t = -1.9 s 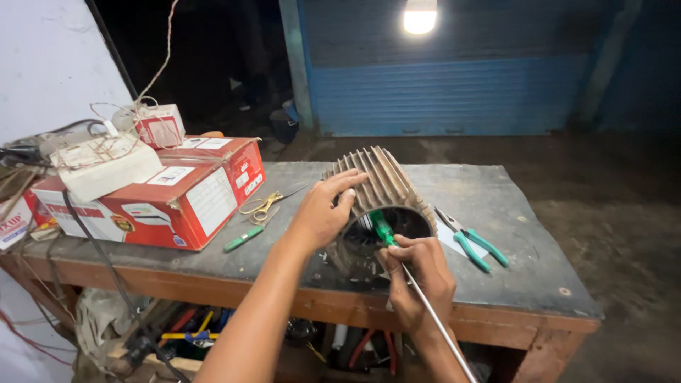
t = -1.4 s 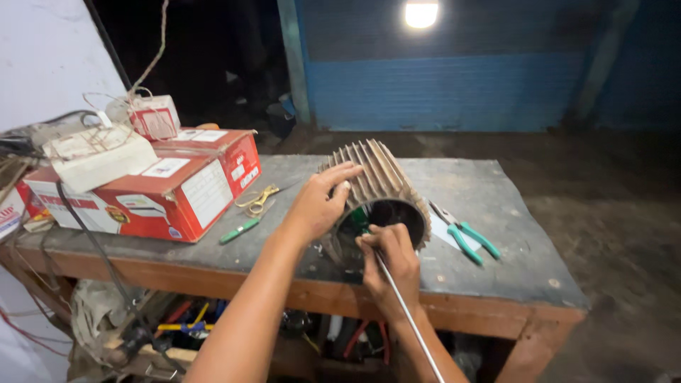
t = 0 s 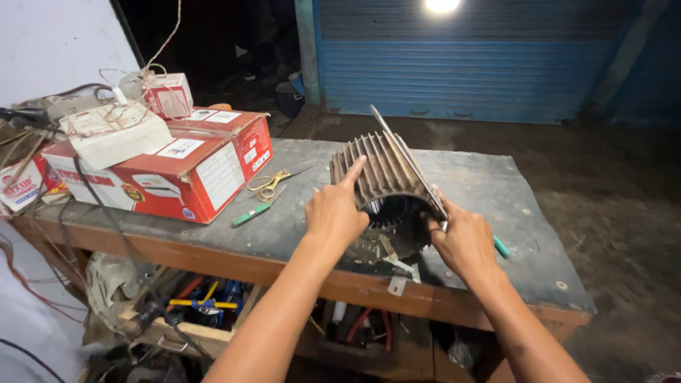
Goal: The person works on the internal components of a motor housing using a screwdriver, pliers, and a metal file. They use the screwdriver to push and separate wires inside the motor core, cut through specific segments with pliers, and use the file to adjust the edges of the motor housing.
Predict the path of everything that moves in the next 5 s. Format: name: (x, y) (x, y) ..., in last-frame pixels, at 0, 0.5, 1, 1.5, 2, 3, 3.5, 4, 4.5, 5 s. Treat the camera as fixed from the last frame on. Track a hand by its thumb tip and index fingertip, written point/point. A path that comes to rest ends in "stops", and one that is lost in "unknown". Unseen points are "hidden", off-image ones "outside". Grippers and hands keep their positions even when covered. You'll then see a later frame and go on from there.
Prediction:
finned metal motor housing: (383, 195) (377, 165) (376, 151) (364, 149) (330, 163) (341, 202) stops
long green-handled screwdriver: (419, 178) (403, 134) (391, 113) (372, 113) (327, 119) (371, 147) (424, 202) (429, 219) stops
long flat serrated metal blade: (399, 281) (399, 281) (399, 281) (399, 281) (399, 281) (399, 281) (399, 281) (424, 229) (421, 233) (453, 238)
left hand: (354, 217)/(361, 155) (352, 154)/(359, 122) (344, 142)/(351, 115) (328, 152)/(328, 122) (304, 189)/(285, 158) (323, 239)/(285, 202) (318, 226)/(304, 170) (337, 167)/(350, 153) (336, 158)/(343, 145) (376, 247)/(366, 247)
right hand: (428, 219)/(434, 189) (421, 167)/(435, 172) (413, 142)/(431, 146) (394, 134)/(407, 135) (350, 131)/(350, 124) (385, 169)/(382, 132) (429, 209)/(426, 202) (403, 264)/(418, 252) (437, 287)/(449, 273) (473, 314)/(470, 287)

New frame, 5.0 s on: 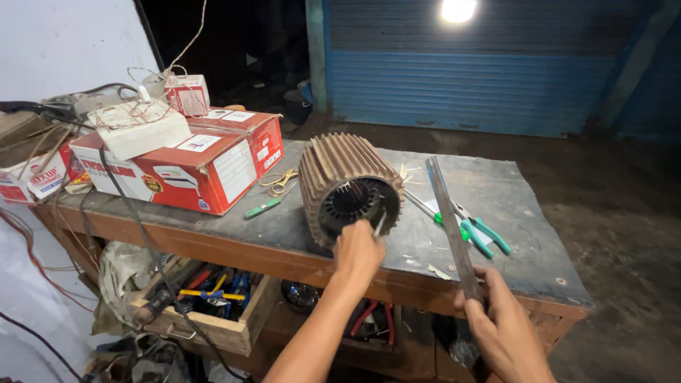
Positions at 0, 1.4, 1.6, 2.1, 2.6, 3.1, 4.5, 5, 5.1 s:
long flat serrated metal blade: (454, 234) (380, 276) (399, 284) (400, 267) (393, 293) (382, 277) (375, 241) (350, 234) (350, 228)
left hand: (382, 238)/(372, 238) (358, 165)/(364, 153) stops
right hand: (470, 300)/(468, 276) (407, 318)/(397, 268) (413, 308)/(400, 258) (403, 302)/(398, 268) (398, 306)/(388, 277) (392, 314)/(382, 265) (389, 273)/(378, 230) (365, 276)/(361, 235) (357, 265)/(357, 225)

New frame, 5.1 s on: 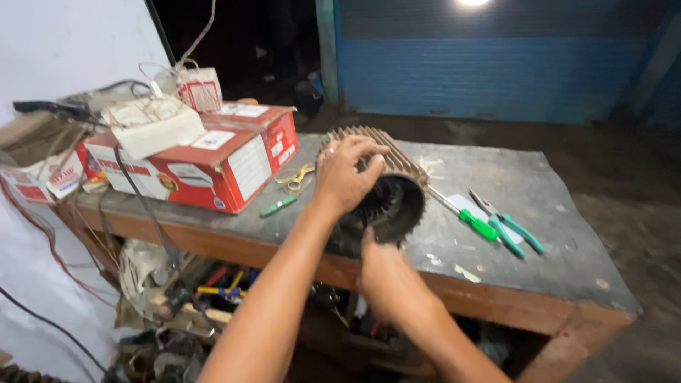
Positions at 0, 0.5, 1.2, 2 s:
long flat serrated metal blade: (368, 229) (382, 244) (392, 253) (386, 238)
right hand: (377, 270)/(376, 226) (377, 244)/(371, 240) (378, 232)/(367, 224) (375, 228)/(360, 201)

